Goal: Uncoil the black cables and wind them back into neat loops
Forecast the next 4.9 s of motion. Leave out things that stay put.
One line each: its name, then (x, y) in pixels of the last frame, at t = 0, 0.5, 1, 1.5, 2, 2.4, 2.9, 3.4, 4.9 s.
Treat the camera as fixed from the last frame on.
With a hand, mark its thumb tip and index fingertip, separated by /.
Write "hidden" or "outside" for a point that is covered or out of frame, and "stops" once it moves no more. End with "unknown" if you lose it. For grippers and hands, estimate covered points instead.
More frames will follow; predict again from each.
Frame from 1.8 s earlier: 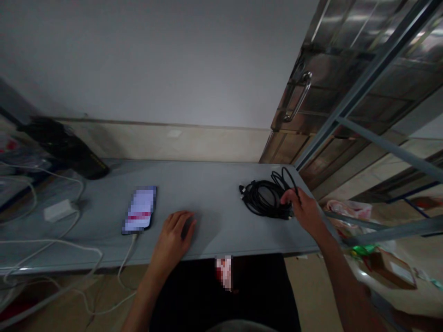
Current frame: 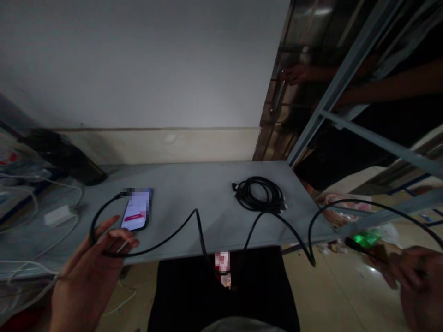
black cable: (242, 251) (244, 243) (200, 229) (198, 213) (190, 216) (192, 215) (199, 200) (197, 191) (197, 191)
left hand: (110, 234)/(116, 220) (157, 234)/(163, 219) (197, 225)/(202, 223) (194, 215)/(183, 199) (196, 215)/(189, 195) (209, 223)/(200, 203) (202, 216)/(201, 211) (205, 218)/(203, 211) (203, 219)/(204, 210)

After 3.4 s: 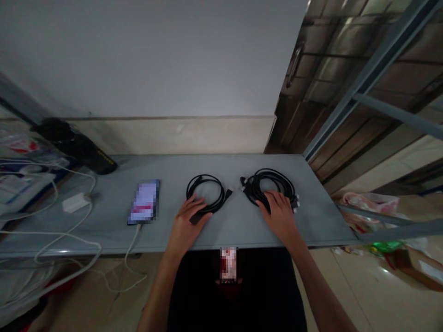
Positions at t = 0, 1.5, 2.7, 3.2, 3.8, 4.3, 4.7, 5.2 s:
black cable: hidden (302, 163) (239, 212) (245, 208) (239, 214) (244, 227) (247, 234) (234, 228)
left hand: (210, 213)/(209, 206) (208, 214)/(210, 205) (235, 251)/(246, 237) (225, 235)/(236, 241) (208, 209)/(221, 204) (136, 208)/(152, 200) (130, 211)/(145, 204) (177, 217)/(197, 213)
right hand: (258, 203)/(261, 195) (333, 158)/(324, 171) (258, 205)/(252, 220) (259, 210)/(257, 222) (280, 216)/(265, 222) (422, 230)/(404, 252) unknown

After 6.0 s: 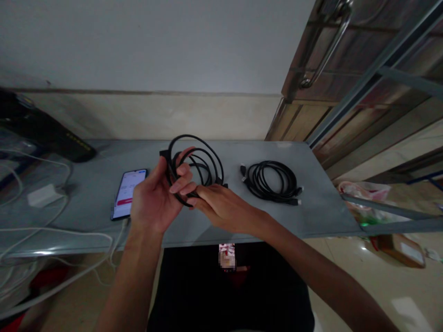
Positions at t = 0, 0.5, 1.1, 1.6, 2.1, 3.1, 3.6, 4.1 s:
left hand: (166, 156)/(189, 152) (183, 159)/(181, 158) (177, 172)/(172, 163) (178, 174)/(169, 155) (177, 173)/(175, 157) (192, 172)/(188, 161) (186, 167)/(188, 165) (189, 169)/(192, 168)
right hand: (186, 204)/(186, 203) (200, 185)/(200, 185) (203, 188)/(201, 187) (192, 201)/(199, 188) (192, 207)/(200, 188) (202, 186)/(206, 176) (255, 183)/(262, 163) (264, 194)/(265, 190)

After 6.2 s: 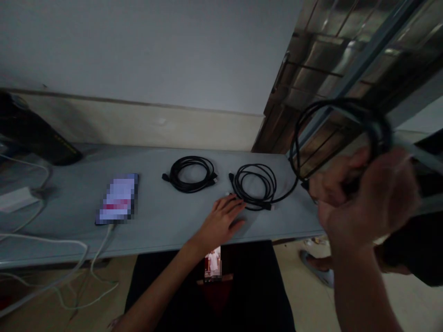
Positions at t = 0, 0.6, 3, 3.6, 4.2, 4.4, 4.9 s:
black cable: (336, 138) (250, 201) (225, 233) (217, 229) (207, 206) (204, 193) (192, 184)
left hand: (243, 221)/(248, 207) (235, 213)/(239, 210) unknown
right hand: (364, 162)/(336, 179) (244, 219)/(249, 213) (363, 223)/(344, 226) (275, 240)/(254, 238) (199, 240)/(204, 221) (201, 222)/(196, 209) (219, 192)/(207, 193)

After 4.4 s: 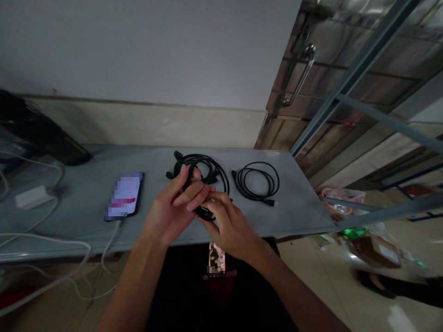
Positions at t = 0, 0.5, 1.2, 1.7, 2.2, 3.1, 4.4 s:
black cable: (204, 189) (195, 182) (199, 175) (199, 174) stops
black cable: (257, 182) (257, 182) (257, 182) (257, 182) (257, 182) (257, 182) (270, 180)
left hand: (193, 167)/(200, 178) (185, 176)/(180, 171) (209, 196)/(207, 179) (206, 193)/(206, 177) (201, 190)/(205, 182) (199, 189)/(204, 182) (204, 192)/(205, 184)
right hand: (202, 218)/(197, 205) (221, 189)/(209, 190) (225, 187)/(211, 184) (223, 184)/(213, 176) (214, 185)/(214, 166) (241, 194)/(244, 180) (265, 195)/(265, 197)

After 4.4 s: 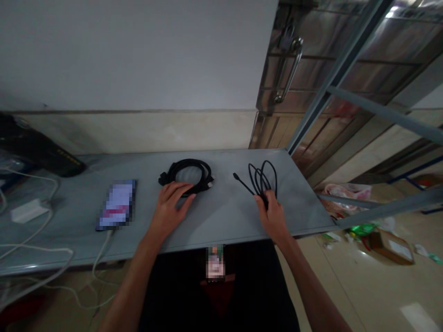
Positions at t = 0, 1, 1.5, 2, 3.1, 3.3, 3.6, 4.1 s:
black cable: (262, 181) (233, 216) (229, 215) (224, 214) (182, 232) (184, 232) (190, 227) (184, 221)
left hand: (194, 197)/(195, 189) (167, 216)/(179, 224) unknown
right hand: (256, 197)/(258, 199) (300, 210)/(286, 212) unknown

